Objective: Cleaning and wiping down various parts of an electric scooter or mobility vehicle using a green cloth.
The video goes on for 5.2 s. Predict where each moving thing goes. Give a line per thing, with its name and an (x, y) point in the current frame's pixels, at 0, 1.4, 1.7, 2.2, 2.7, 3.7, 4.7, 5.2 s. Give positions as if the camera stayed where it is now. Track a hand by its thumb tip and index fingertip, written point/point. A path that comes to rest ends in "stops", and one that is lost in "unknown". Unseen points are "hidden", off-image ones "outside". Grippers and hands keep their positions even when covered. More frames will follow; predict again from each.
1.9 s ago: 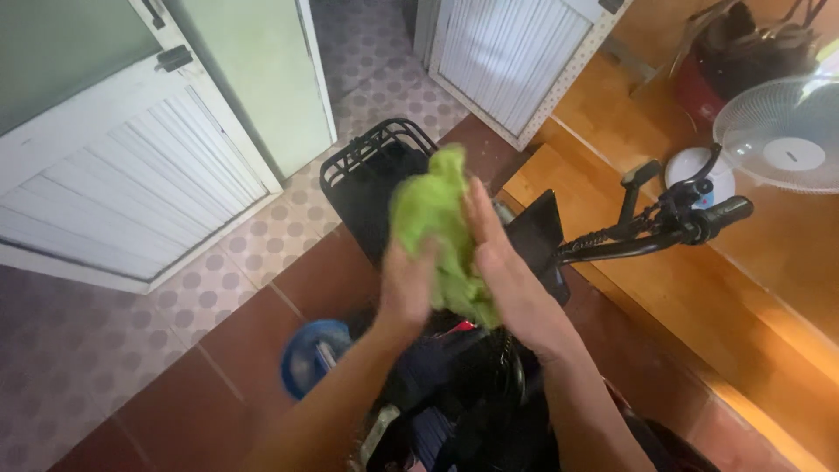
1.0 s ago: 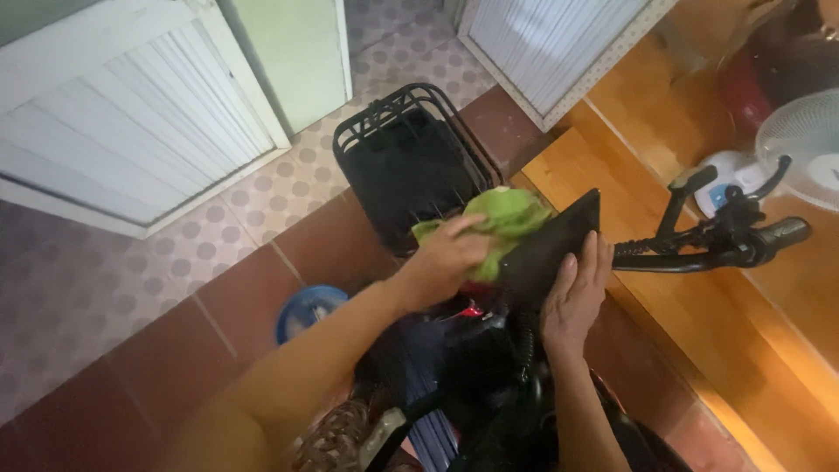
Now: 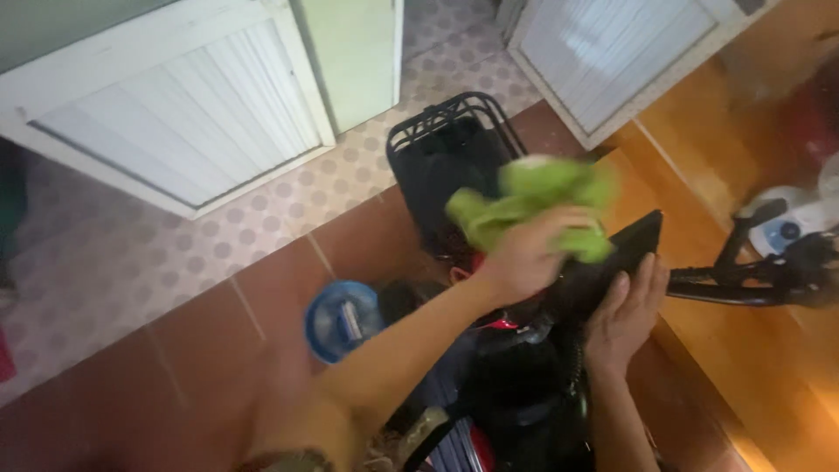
green cloth: (537, 199) (604, 220) (645, 224) (557, 269) (619, 292) (613, 333) (647, 276) (826, 220)
left hand: (566, 251)/(588, 222) (612, 200)/(609, 180) (657, 219)/(663, 214) (561, 267)/(567, 261) (615, 291)/(623, 247) (675, 268)/(664, 232) (685, 272)/(660, 224) (697, 261)/(732, 181)
right hand: (621, 276)/(649, 257) (628, 286)/(653, 266) (627, 288)/(653, 268) (631, 286)/(659, 267) (694, 303)/(693, 272) (646, 335)/(609, 320) (664, 267)/(632, 267) (815, 221)/(832, 230)

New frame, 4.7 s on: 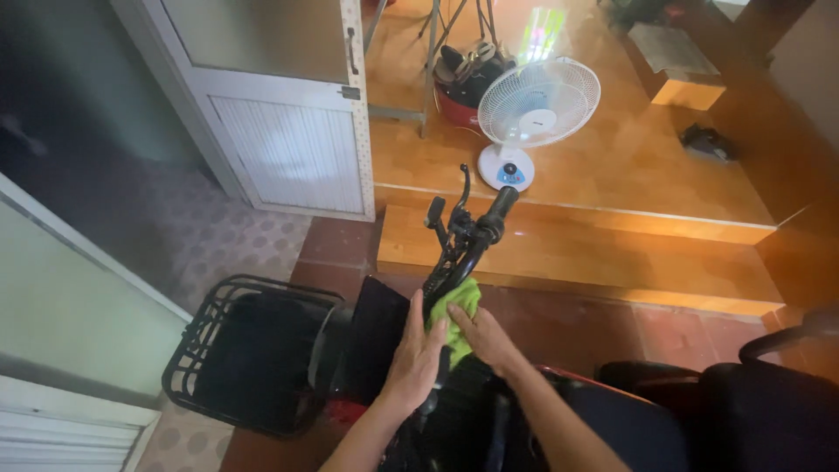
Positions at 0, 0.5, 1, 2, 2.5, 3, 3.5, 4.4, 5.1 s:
green cloth: (455, 315) (495, 200) (509, 276) (582, 452) (623, 450) (621, 392) (625, 414) outside (590, 373)
left hand: (442, 319)/(416, 293) (458, 289)/(424, 235) (461, 296)/(431, 236) (569, 340)/(572, 306) (556, 406)/(538, 381) (559, 403)/(540, 377) (564, 407)/(544, 379) (561, 399)/(540, 371) (558, 404)/(537, 376)
right hand: (453, 304)/(447, 314) (490, 206)/(505, 199) (520, 260)/(513, 251) outside/(566, 440) outside/(615, 442) (599, 401)/(622, 377) (596, 434)/(629, 412) outside (582, 373)/(591, 369)

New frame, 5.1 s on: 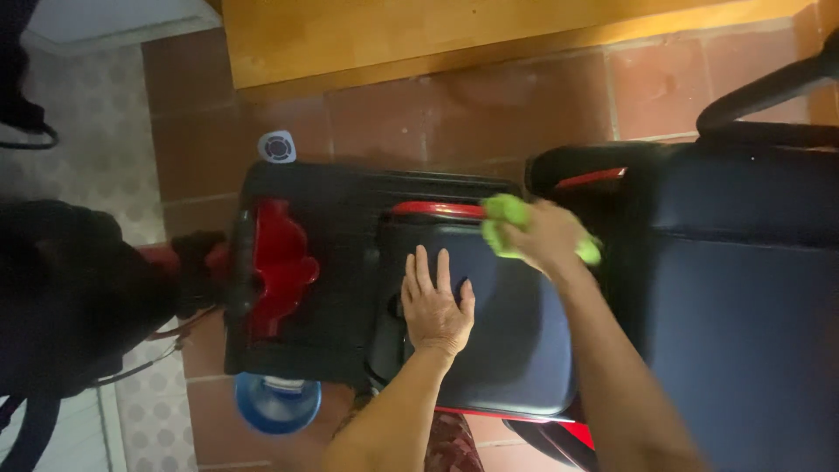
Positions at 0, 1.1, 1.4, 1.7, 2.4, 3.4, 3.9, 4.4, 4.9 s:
green cloth: (514, 226) (428, 209) (424, 211) (469, 209) (411, 244) (402, 243) (396, 330) (422, 363) (404, 211)
left hand: (467, 284)/(439, 252) (460, 282)/(435, 249) (457, 283)/(432, 248) (459, 278)/(430, 245) (423, 263)/(410, 243) (396, 232)/(390, 215) (393, 337)/(382, 319) (425, 355)/(408, 346) (410, 223)/(396, 207)
right hand: (502, 230)/(517, 217) (424, 212)/(444, 202) (428, 212)/(448, 218) (473, 200)/(483, 202) (510, 260)/(549, 226) (511, 255)/(545, 226) (519, 254)/(551, 223) (521, 248)/(554, 217) (522, 255)/(553, 225)

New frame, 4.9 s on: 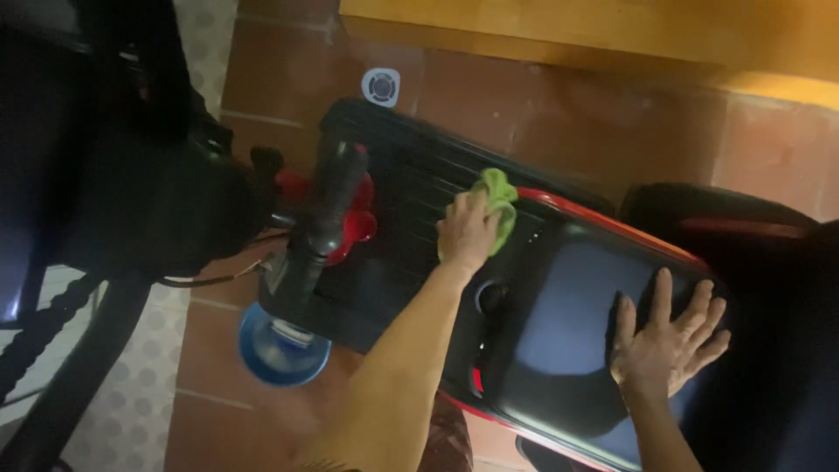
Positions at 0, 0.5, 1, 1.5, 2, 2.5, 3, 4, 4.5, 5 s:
green cloth: (496, 206) (472, 212) (491, 202) (464, 322) (448, 290) (485, 439) (578, 381) (760, 455) outside outside
left hand: (498, 221)/(487, 199) (475, 218)/(466, 202) (497, 199)/(494, 183) (474, 352)/(472, 327) (458, 286)/(442, 270) (482, 424)/(476, 401) (598, 427)/(614, 402) outside (730, 400)/(726, 343) outside
right hand: (624, 301)/(668, 278) (619, 300)/(663, 274) (613, 297)/(659, 271) (624, 300)/(668, 277) (626, 303)/(671, 275) (629, 309)/(680, 279) (652, 469)/(678, 457) outside/(738, 432) (738, 400)/(817, 384) outside

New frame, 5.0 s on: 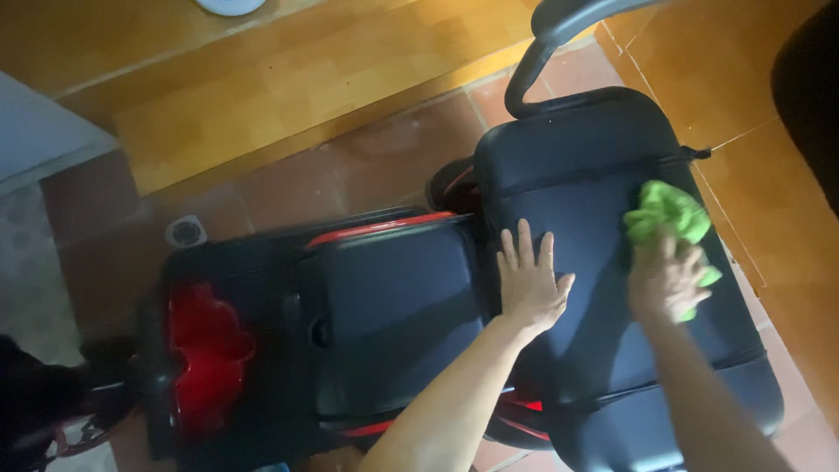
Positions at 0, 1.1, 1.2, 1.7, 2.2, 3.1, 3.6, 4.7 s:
green cloth: (670, 233) (685, 194) (673, 205) (535, 155) (546, 142) (714, 283) (583, 294) (659, 358)
left hand: (573, 277)/(547, 235) (572, 235)/(539, 203) (573, 237)/(539, 205) (570, 245)/(536, 207) (566, 241)/(536, 204) (564, 240)/(532, 207) (554, 243)/(531, 212) (555, 239)/(530, 204)
right hand: (637, 245)/(665, 220) (665, 226)/(678, 200) (651, 216)/(679, 204) (540, 187)/(523, 159) (519, 158)/(524, 145) (706, 270)/(706, 263) (596, 327)/(593, 305) (635, 406)/(640, 358)

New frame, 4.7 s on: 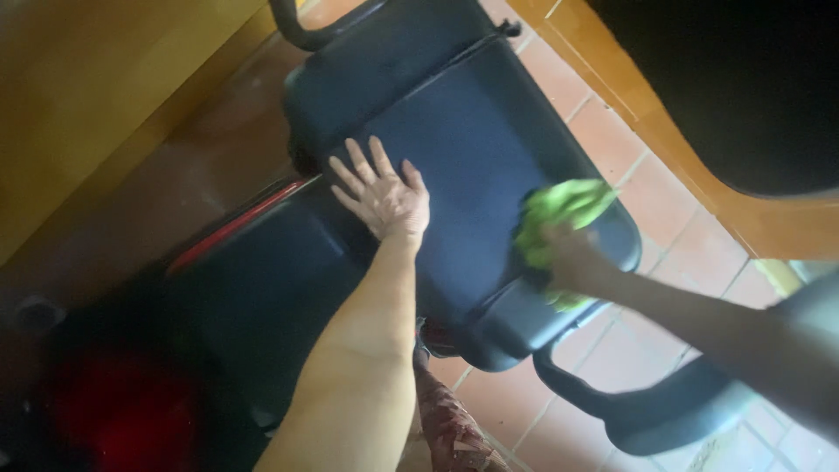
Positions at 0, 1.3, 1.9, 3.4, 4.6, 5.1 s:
green cloth: (561, 226) (628, 268) (654, 258) (799, 322) (754, 328) (544, 398)
left hand: (408, 163)/(370, 137) (612, 352)/(664, 287) (581, 306)/(576, 262) (741, 324)/(713, 290) (503, 398)/(514, 366) (511, 405)/(511, 367)
right hand: (555, 278)/(546, 233) (609, 308)/(638, 279) (654, 257)/(676, 242) (729, 369)/(773, 341) (680, 324)/(713, 309) (714, 413)/(706, 352)

